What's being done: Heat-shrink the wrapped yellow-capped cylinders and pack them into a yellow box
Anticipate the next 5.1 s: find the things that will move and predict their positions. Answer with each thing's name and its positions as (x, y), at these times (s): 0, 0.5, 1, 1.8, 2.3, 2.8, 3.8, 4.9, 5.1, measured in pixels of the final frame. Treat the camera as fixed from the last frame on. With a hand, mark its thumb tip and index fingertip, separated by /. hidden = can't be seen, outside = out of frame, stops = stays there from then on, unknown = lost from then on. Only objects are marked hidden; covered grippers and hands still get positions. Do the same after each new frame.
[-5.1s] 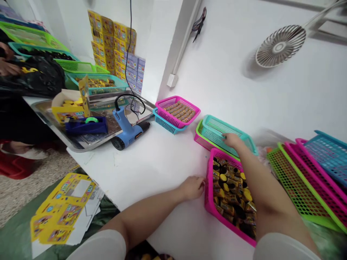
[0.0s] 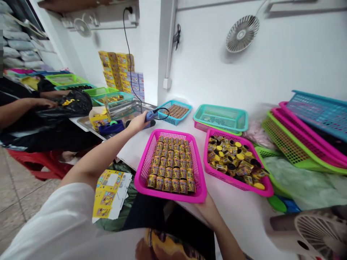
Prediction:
pink basket with rows of wrapped cylinders: (171, 165) (151, 147) stops
blue heat gun: (145, 120) (139, 96) (157, 63) (146, 115) (165, 116) (175, 99) (177, 107) (170, 106) (164, 104)
left hand: (150, 123)/(149, 115) (154, 112)/(161, 115) (173, 105)/(173, 104) (139, 123)/(145, 126) (155, 117)/(162, 126) (125, 174)/(121, 169) (140, 191)/(133, 181) (157, 200)/(157, 192) (156, 199)/(156, 191)
right hand: (187, 194)/(189, 180) (182, 158)/(180, 158) (159, 108)/(169, 82) (167, 133)/(160, 117) (178, 119)/(175, 112) (174, 112)/(189, 106) (176, 116)/(191, 108) (170, 116)/(185, 111) (163, 115)/(177, 111)

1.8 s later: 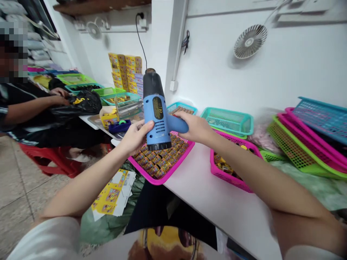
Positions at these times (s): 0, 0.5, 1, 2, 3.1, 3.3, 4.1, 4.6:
blue heat gun: (157, 116) (173, 117) (181, 102) (183, 109) (176, 108) (169, 106) (182, 114) (183, 114)
left hand: (158, 122)/(159, 126) (170, 117)/(174, 126) (137, 170)/(132, 166) (146, 188)/(140, 179) (161, 198)/(161, 190) stops
right hand: (177, 133)/(171, 117) (188, 120)/(185, 113) (184, 114)/(198, 108) (185, 117)/(199, 110) (178, 117)/(192, 113) (171, 116)/(185, 112) (187, 124)/(196, 116) (188, 126)/(196, 117)

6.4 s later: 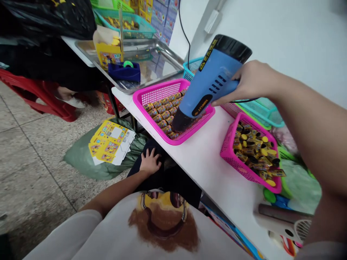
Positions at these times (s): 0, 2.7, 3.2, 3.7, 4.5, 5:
blue heat gun: (211, 81) (93, 129) (83, 122) (63, 111) (233, 54) (227, 57)
left hand: (160, 162)/(160, 156) (162, 169)/(164, 162) (162, 169)/(164, 162) (159, 171)/(162, 166) (129, 107)/(140, 107) unknown
right hand: (206, 104)/(221, 92) (85, 122)/(76, 121) unknown

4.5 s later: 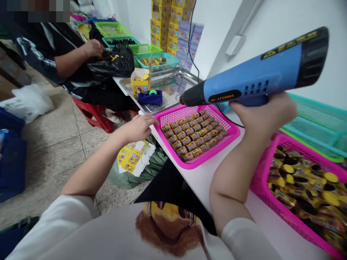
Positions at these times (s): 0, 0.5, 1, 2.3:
blue heat gun: (255, 78) (248, 81) (241, 85) (233, 88)

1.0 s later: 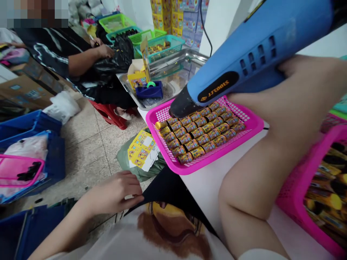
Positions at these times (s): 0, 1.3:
blue heat gun: (258, 54) (246, 63)
left hand: (142, 196)/(136, 203) (124, 134)/(117, 139)
right hand: (216, 87)/(255, 83) (214, 98)/(245, 86)

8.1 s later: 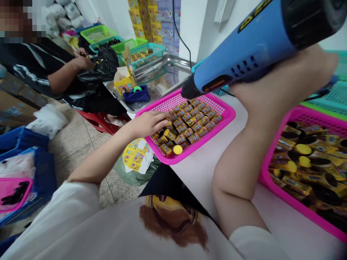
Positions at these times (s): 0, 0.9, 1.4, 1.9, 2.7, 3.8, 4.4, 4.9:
blue heat gun: (255, 51) (285, 37) (257, 52) (225, 58) (203, 53) (224, 60) (222, 65) (243, 34)
left hand: (167, 124)/(168, 121) (141, 148)/(146, 152) (143, 150)/(148, 155) unknown
right hand: (235, 74)/(262, 61) (239, 76)/(257, 75) (232, 89)/(248, 82) (219, 90)/(234, 77) (204, 87)/(223, 74) (218, 92)/(237, 63) (213, 96)/(237, 77) (226, 72)/(257, 55)

